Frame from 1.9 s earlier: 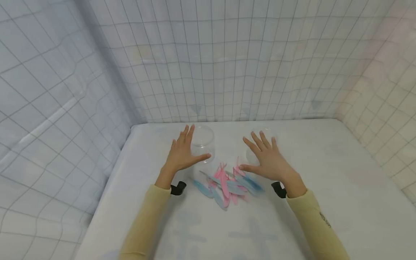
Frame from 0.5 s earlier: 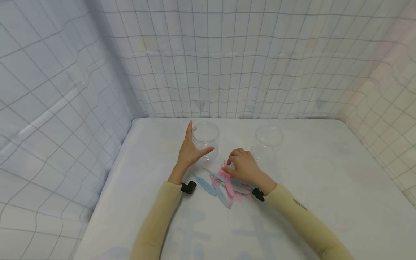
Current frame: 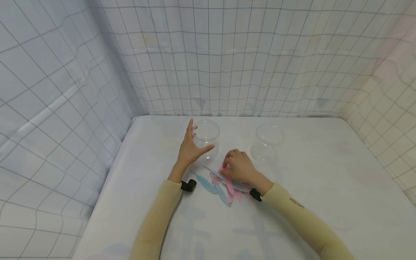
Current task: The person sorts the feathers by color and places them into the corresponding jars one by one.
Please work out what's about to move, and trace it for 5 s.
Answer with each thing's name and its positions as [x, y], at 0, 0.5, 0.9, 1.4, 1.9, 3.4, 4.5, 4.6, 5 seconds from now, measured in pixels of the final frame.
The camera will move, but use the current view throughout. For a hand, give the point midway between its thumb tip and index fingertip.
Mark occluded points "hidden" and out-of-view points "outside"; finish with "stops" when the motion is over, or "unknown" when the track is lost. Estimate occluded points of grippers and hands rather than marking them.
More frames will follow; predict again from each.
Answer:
light blue feather: [237, 186] [234, 180] [232, 176] [230, 169] [224, 141] [202, 147] stops
light blue feather: [222, 195] [222, 195] [222, 195] [222, 195] [222, 195] [222, 195] [225, 187] [224, 184] [222, 167]
right hand: [216, 170] [211, 176] [213, 178] [214, 170] [216, 138] [202, 172] [206, 172] [207, 168] [212, 148]

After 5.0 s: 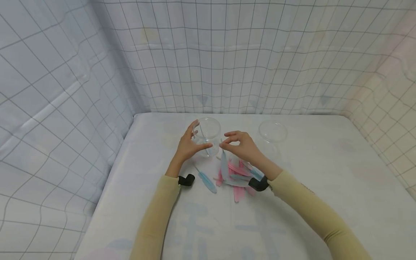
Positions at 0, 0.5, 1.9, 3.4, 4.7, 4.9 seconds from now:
light blue feather: [224, 165] [219, 141] [212, 144] [207, 141] hidden hidden
light blue feather: [207, 182] [207, 182] [207, 182] [210, 181] [226, 172] [224, 163]
right hand: [214, 146] [219, 122] [207, 127] [194, 172] [207, 162] [209, 146]

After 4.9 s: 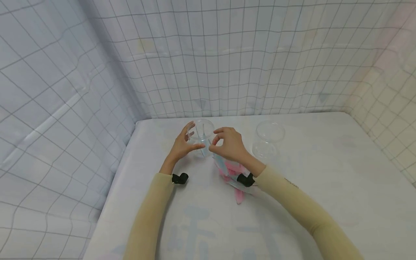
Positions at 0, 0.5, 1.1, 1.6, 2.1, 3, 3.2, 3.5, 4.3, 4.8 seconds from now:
light blue feather: [220, 164] [211, 126] [208, 132] [206, 141] [206, 141] [206, 141] [206, 141] [206, 141] hidden hidden
light blue feather: [243, 180] [243, 180] [243, 180] [243, 180] [243, 180] [245, 177] [246, 176] [236, 162] [210, 120] [205, 142]
right hand: [206, 148] [211, 110] [206, 121] [216, 135] [221, 167] [221, 174] [220, 164] [217, 151] [207, 108] [205, 119]

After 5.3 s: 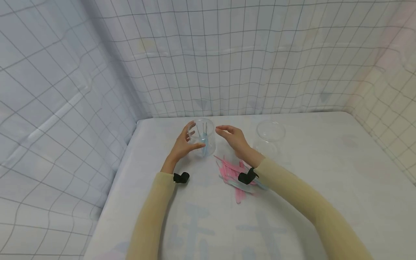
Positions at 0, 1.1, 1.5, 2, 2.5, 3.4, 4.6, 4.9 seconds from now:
light blue feather: [241, 186] [241, 186] [241, 188] [240, 184] [233, 170] [202, 122] [205, 140] hidden
right hand: [210, 129] [217, 179] [216, 179] [214, 175] [212, 155] [203, 104] [214, 165] [219, 171]

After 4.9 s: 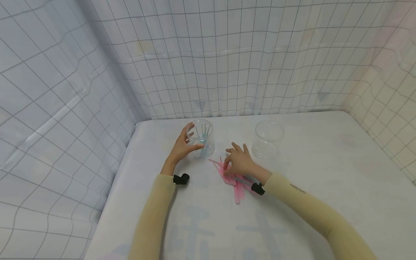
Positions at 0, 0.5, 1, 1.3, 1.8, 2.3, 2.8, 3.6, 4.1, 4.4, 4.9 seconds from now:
light blue feather: [245, 181] [248, 183] [243, 170] [227, 148] [211, 128] [204, 141] hidden hidden hidden hidden hidden
blue feather: [257, 178] [257, 178] [257, 178] [257, 178] [257, 178] [257, 178] [257, 178] [257, 178] [255, 175] [248, 165] [224, 136]
right hand: [218, 172] [224, 177] [219, 161] [213, 136] [208, 110] [200, 118] [217, 140] [237, 163] [233, 164] [228, 155] [218, 122]

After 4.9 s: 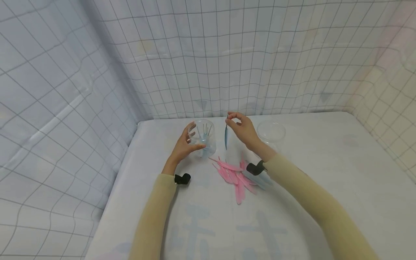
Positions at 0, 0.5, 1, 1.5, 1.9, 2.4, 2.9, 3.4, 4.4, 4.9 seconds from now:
blue feather: [226, 136] [210, 123] [207, 145] [207, 145] [207, 145] [207, 145] [207, 145] [207, 145] hidden hidden
light blue feather: [256, 179] [256, 179] [256, 179] [256, 179] [256, 179] [256, 179] [256, 180] [255, 177] [209, 122] [207, 140]
right hand: [220, 122] [210, 108] [205, 119] [220, 134] [230, 158] [245, 161] [242, 159] [237, 160] [210, 110] [206, 127]

